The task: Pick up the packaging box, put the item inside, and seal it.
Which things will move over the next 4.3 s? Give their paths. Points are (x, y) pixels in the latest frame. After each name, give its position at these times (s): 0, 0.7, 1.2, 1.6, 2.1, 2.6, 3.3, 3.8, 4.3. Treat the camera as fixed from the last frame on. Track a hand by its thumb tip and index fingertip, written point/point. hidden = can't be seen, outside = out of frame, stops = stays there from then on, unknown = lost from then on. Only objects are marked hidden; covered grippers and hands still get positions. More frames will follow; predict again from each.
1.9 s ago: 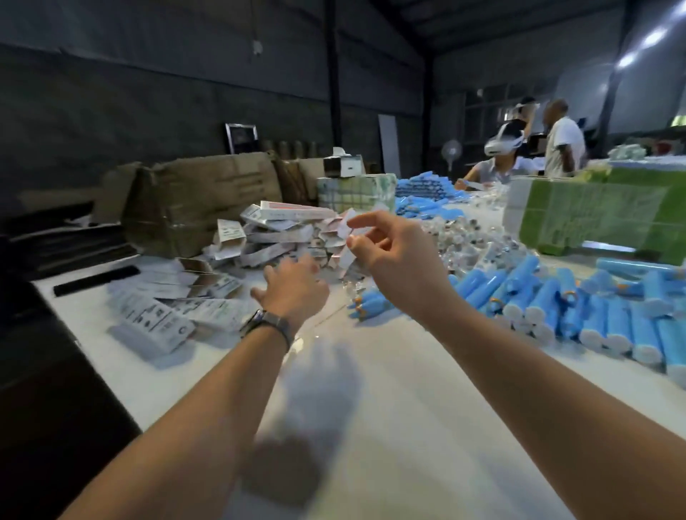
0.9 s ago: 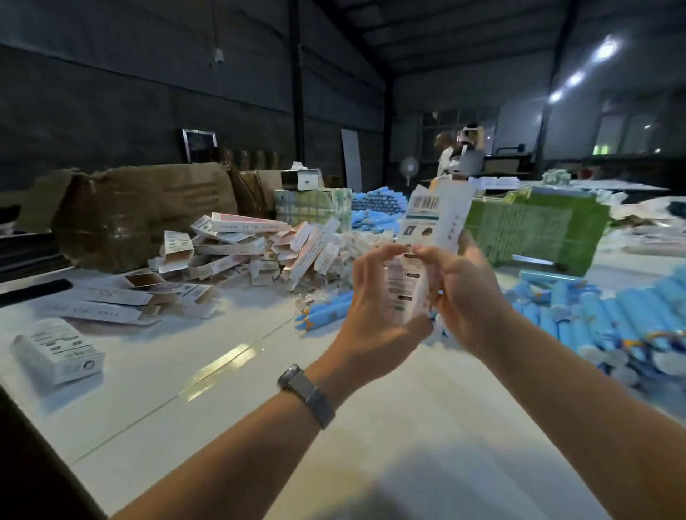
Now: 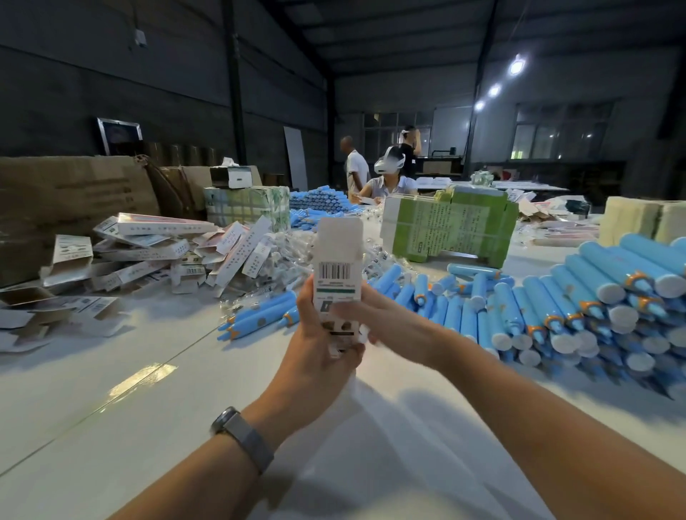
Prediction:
white printed packaging box: (338, 295) (338, 310) (333, 300) (330, 292) (339, 294) (333, 291) (255, 279) (265, 278) (305, 281)
blue electric toothbrush handle: hidden (420, 298) (412, 233) (415, 201) (392, 212) (352, 253) hidden hidden hidden
toothbrush head in clear wrapper: hidden hidden hidden hidden hidden hidden hidden (306, 251) (341, 227)
left hand: (359, 343)/(328, 271) (337, 312)/(326, 296) (333, 310)/(312, 295) (328, 311)/(310, 296) (334, 316)/(320, 300) (327, 314)/(312, 295) (264, 294)/(243, 287) (269, 296)/(255, 289) (314, 302)/(294, 291)
right hand: (332, 303)/(313, 284) (407, 319)/(415, 313) (387, 236)/(400, 223) (401, 187)/(422, 166) (361, 223)/(421, 150) (358, 240)/(365, 227) (315, 276)/(304, 264) (296, 249)/(291, 254) (344, 219)/(373, 195)

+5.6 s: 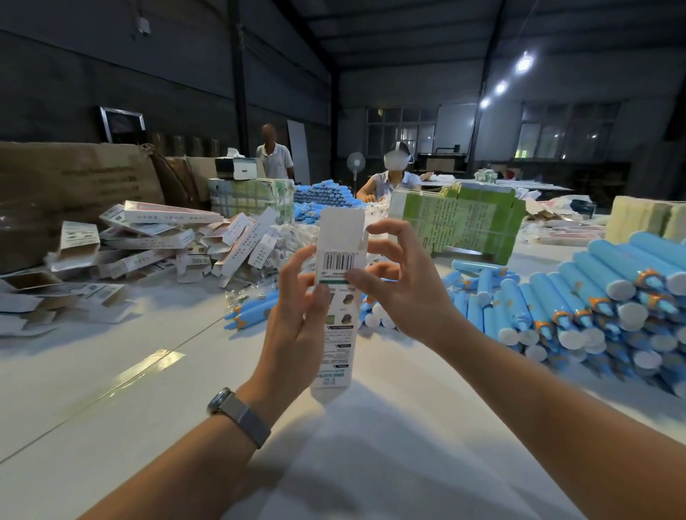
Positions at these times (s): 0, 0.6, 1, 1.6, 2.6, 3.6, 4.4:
white printed packaging box: (339, 309) (337, 316) (340, 316) (346, 322) (347, 326) stops
left hand: (326, 282)/(323, 244) (322, 290)/(335, 249) (328, 288)/(340, 245) (335, 285)/(333, 242) (329, 266)/(333, 264) (340, 274)/(339, 239) (346, 278)/(347, 242)
right hand: (344, 271)/(367, 235) (342, 277)/(362, 242) (346, 278)/(357, 254) (353, 276)/(353, 251) (344, 267)/(342, 260) (348, 252)/(350, 250) (353, 256)/(358, 258)

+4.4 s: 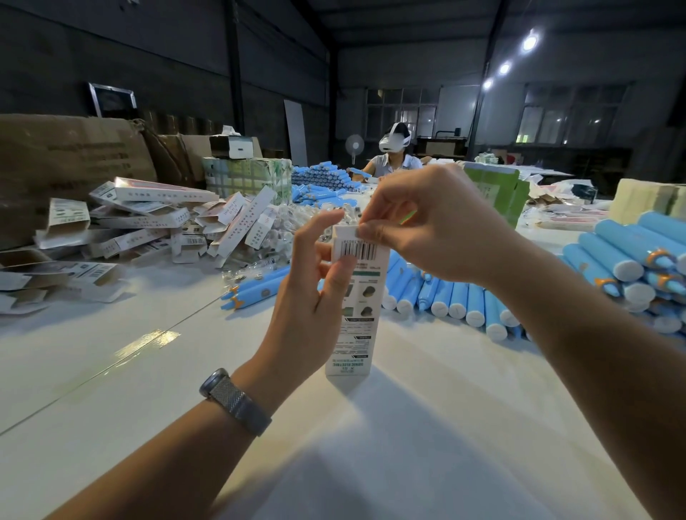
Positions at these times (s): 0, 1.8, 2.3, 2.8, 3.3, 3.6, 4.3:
white printed packaging box: (355, 301) (365, 293) (685, 376) outside outside hidden hidden
left hand: (349, 254)/(351, 215) (337, 258)/(334, 219) unknown
right hand: (357, 231)/(362, 233) (326, 303)/(347, 203) unknown

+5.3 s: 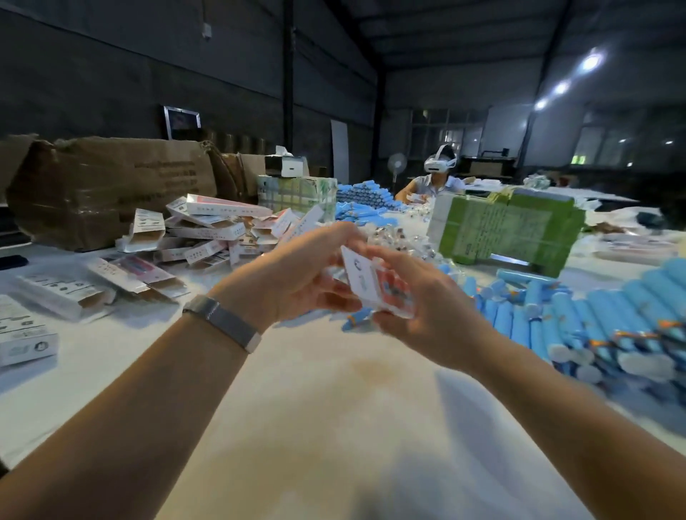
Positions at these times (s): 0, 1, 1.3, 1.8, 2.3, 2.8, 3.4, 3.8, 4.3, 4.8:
white printed packaging box: (377, 283) (428, 324) (424, 322) (432, 328) (467, 326) (436, 302) (436, 298) (418, 293) (313, 255) (330, 258)
blue electric toothbrush handle: hidden hidden (546, 344) (520, 280) (553, 227) (586, 196) (477, 255) hidden hidden hidden
left hand: (372, 238)/(373, 261) (464, 302)/(428, 269) (464, 310)/(418, 255) (451, 307)/(433, 258) (473, 334)/(467, 312) (439, 314)/(426, 304) (434, 319)/(418, 314) (420, 309)/(409, 303) (327, 271)/(311, 267) (337, 276)/(327, 268)
right hand: (375, 318)/(365, 249) (523, 346)/(512, 319) (553, 341)/(537, 330) (534, 250)/(553, 231) (590, 181)/(616, 170) (672, 128)/outside (472, 252)/(498, 228) (446, 274)/(439, 257) (396, 271)/(392, 255) (405, 251)/(406, 245)

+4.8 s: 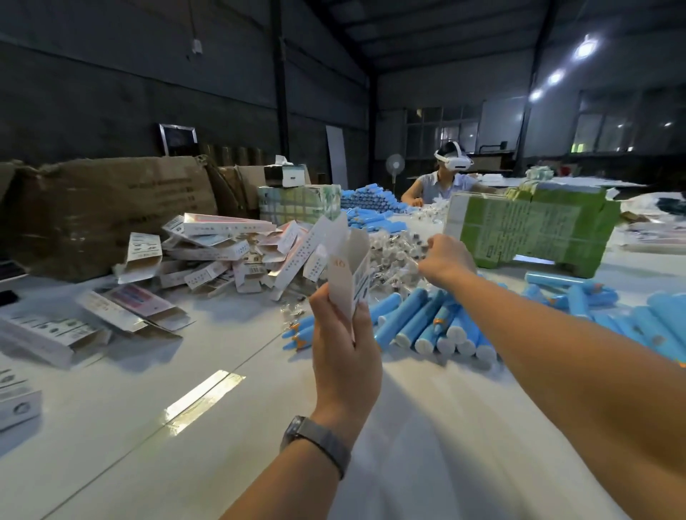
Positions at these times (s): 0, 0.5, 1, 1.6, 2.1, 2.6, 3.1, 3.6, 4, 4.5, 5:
white printed packaging box: (349, 281) (368, 280) (419, 297) (434, 307) (449, 324) (477, 354) (495, 371) (504, 379) (509, 383) (507, 385) (514, 390)
toothbrush head in clear wrapper: hidden (431, 238) (480, 238) hidden hidden hidden hidden hidden hidden hidden hidden
left hand: (358, 301)/(347, 294) (379, 304)/(367, 304) (426, 322)/(405, 317) (435, 324)/(424, 322) (452, 337)/(447, 312) (457, 314)/(432, 246) (472, 324)/(485, 278) (463, 311)/(492, 279) (468, 310)/(510, 289) (465, 311)/(466, 289) (473, 304)/(522, 293)
right hand: (426, 261)/(426, 254) (447, 225)/(442, 233) (512, 217)/(518, 228) (485, 271)/(463, 257) (467, 287)/(456, 282) (469, 291)/(478, 247) (496, 304)/(523, 261) (511, 311)/(528, 278) (506, 317)/(523, 300) (516, 310)/(535, 280) (535, 298)/(518, 298)

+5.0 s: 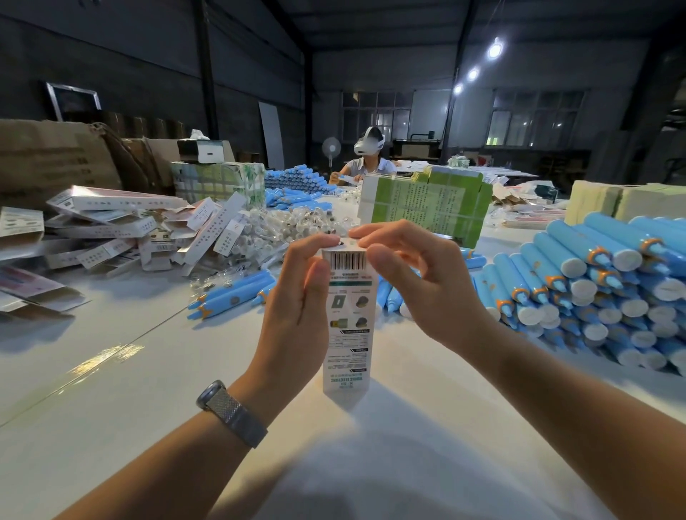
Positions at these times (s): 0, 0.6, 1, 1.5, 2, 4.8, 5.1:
white printed packaging box: (348, 316) (348, 318) (348, 317) (347, 319) (348, 317) outside hidden
left hand: (324, 255)/(350, 241) (331, 251)/(347, 247) (334, 250)/(344, 254) (333, 247)/(346, 248) (333, 243)/(343, 249) unknown

